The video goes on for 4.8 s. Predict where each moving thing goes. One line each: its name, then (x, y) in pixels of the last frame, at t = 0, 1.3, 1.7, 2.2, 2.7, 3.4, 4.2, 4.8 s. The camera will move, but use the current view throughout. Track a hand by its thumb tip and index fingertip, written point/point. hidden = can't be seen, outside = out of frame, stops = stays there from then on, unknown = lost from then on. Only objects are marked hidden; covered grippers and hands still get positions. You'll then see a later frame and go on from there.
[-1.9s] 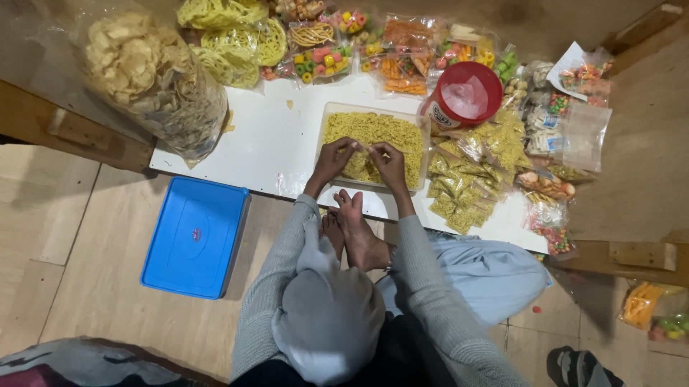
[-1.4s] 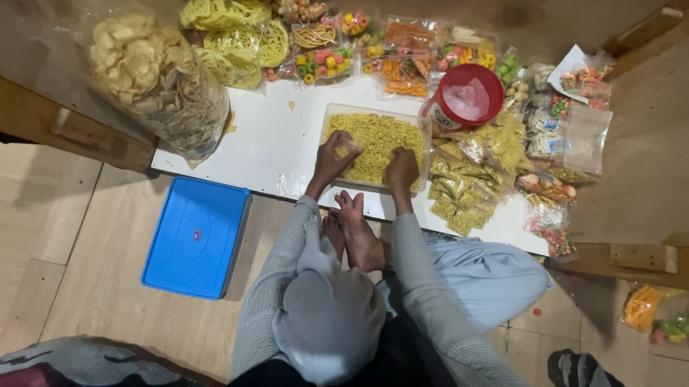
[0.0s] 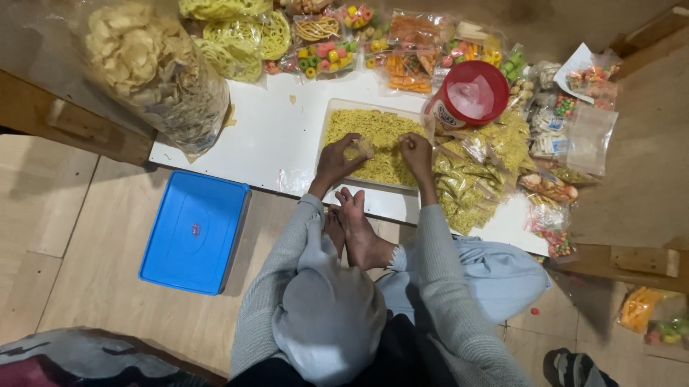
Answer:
small clear plastic snack bag: (356, 151) (367, 149) (348, 143) (364, 155) (365, 155) (364, 160) (363, 148) (370, 144)
left hand: (368, 159)/(362, 139) (368, 160)/(359, 140) (359, 140)/(348, 131) (364, 146)/(359, 140) (360, 145)/(360, 145) (364, 150)/(362, 148) (361, 147)/(358, 136) (361, 149)/(359, 130)
right hand: (403, 138)/(398, 140) (389, 140)/(386, 142) (411, 139)/(407, 142) (368, 145)/(366, 140) (375, 146)/(374, 144) (365, 151)/(368, 151) (369, 150)/(376, 135) (372, 141)/(383, 135)

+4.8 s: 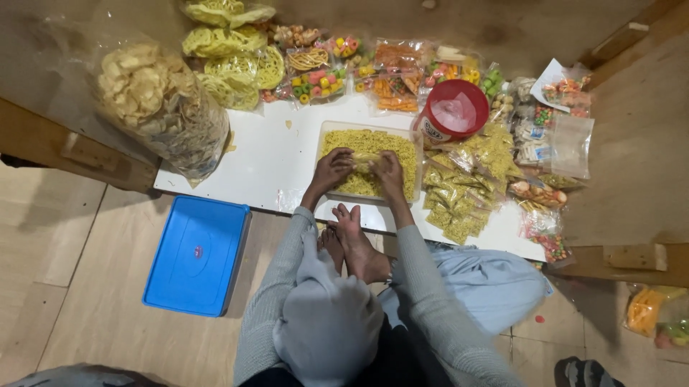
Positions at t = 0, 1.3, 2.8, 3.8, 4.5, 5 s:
left hand: (355, 168)/(352, 151) (351, 174)/(353, 169) (351, 164)/(344, 164) (362, 179)/(365, 163) (363, 172)/(353, 153) (362, 174)/(355, 155)
right hand: (364, 160)/(374, 154) (435, 123)/(463, 120) (363, 170)/(362, 158) (359, 174)/(363, 165) (401, 172)/(401, 169) (396, 161)/(393, 159)

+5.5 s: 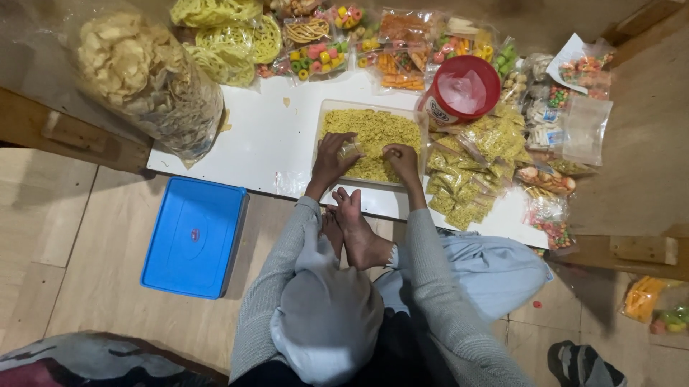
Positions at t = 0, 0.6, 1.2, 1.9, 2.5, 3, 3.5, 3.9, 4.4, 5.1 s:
small clear plastic snack bag: (348, 152) (350, 153) (355, 153) (365, 140) (334, 140) (340, 147) (368, 140) stops
left hand: (361, 157)/(357, 135) (363, 160)/(358, 137) (364, 163)/(359, 140) (361, 154)/(351, 137) (343, 135)/(339, 123) (356, 146)/(348, 133) (361, 154)/(355, 133) stops
right hand: (384, 152)/(381, 150) (398, 144)/(392, 140) (377, 145)/(372, 145) (391, 134)/(389, 134) (378, 157)/(374, 157) (392, 146)/(388, 145) (397, 133)/(392, 133) (380, 137)/(374, 139) (396, 134)/(390, 136) (391, 136)/(387, 138)

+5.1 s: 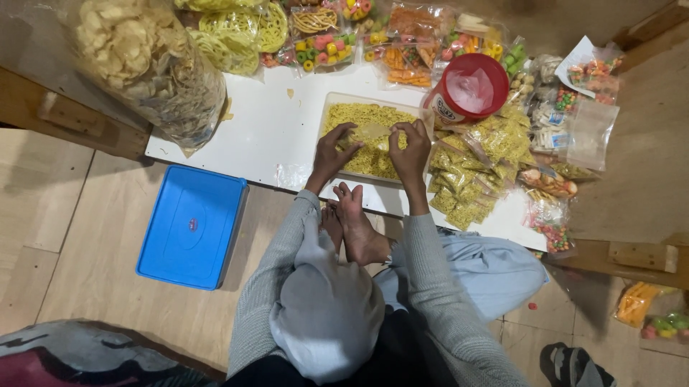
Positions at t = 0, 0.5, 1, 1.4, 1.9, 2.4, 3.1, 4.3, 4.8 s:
small clear plastic snack bag: (370, 134) (364, 141) (364, 151) (364, 155) (363, 152) (363, 156) (363, 155) (364, 147) (368, 147)
left hand: (363, 146)/(356, 128) (366, 148)/(357, 128) (358, 140)/(359, 141) stops
right hand: (398, 129)/(393, 131) (375, 146)/(381, 138) (373, 144)/(371, 140) (368, 146)/(368, 145) (369, 147)/(368, 140) (369, 147)/(369, 145) (369, 145)/(370, 144) (377, 141)/(379, 133) (378, 139)/(374, 137)

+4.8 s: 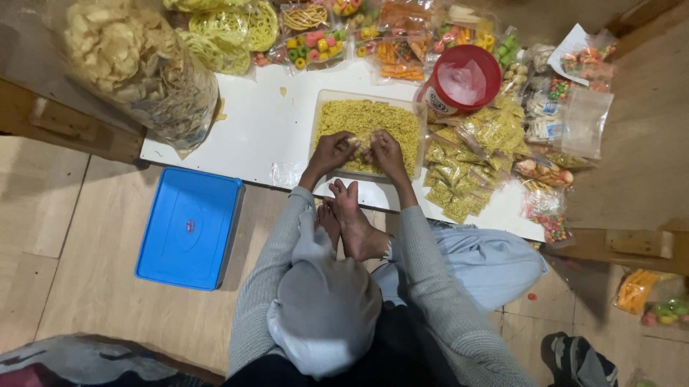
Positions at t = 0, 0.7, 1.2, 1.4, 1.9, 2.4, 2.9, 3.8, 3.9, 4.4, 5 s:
small clear plastic snack bag: (362, 145) (477, 162) hidden hidden hidden hidden hidden hidden hidden hidden hidden
small clear plastic snack bag: hidden hidden hidden hidden (453, 68) (376, 113) (364, 137) (399, 133) (385, 139) (381, 130) (382, 126)
left hand: (356, 146)/(357, 142) (357, 146)/(361, 136) (358, 147)/(359, 136) (357, 144)/(359, 133) (357, 144)/(360, 134) (367, 143)/(359, 110) (361, 141)/(353, 124) (365, 135)/(361, 123) (371, 145)/(367, 115) (364, 128)/(354, 127) (359, 145)/(364, 117)
right hand: (372, 136)/(367, 134) (466, 179)/(466, 166) (465, 87)/(457, 84) (447, 86)/(452, 67) (450, 52)/(444, 60) (391, 122)/(381, 97) (390, 142)/(375, 128) (429, 132)/(425, 115) (402, 140)/(404, 125) (398, 127)/(397, 123) (401, 127)/(404, 125)

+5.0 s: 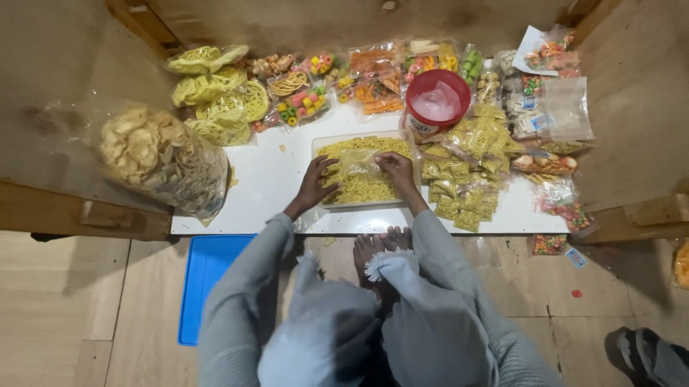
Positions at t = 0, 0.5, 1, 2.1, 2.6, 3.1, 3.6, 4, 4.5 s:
left hand: (340, 183)/(339, 158) (363, 190)/(372, 147) (367, 189)/(359, 161) (369, 184)/(364, 164) (368, 186)/(362, 161) (366, 188)/(364, 161) (367, 187)/(361, 166) (366, 187)/(359, 168) (364, 183)/(367, 162)
right hand: (374, 160)/(377, 157) (367, 161)/(372, 162) (362, 170)/(363, 170) (361, 175)/(362, 170) (370, 167)/(368, 163) (365, 177)/(365, 170) (364, 176)/(362, 170) (365, 175)/(361, 171) (366, 178)/(367, 170)

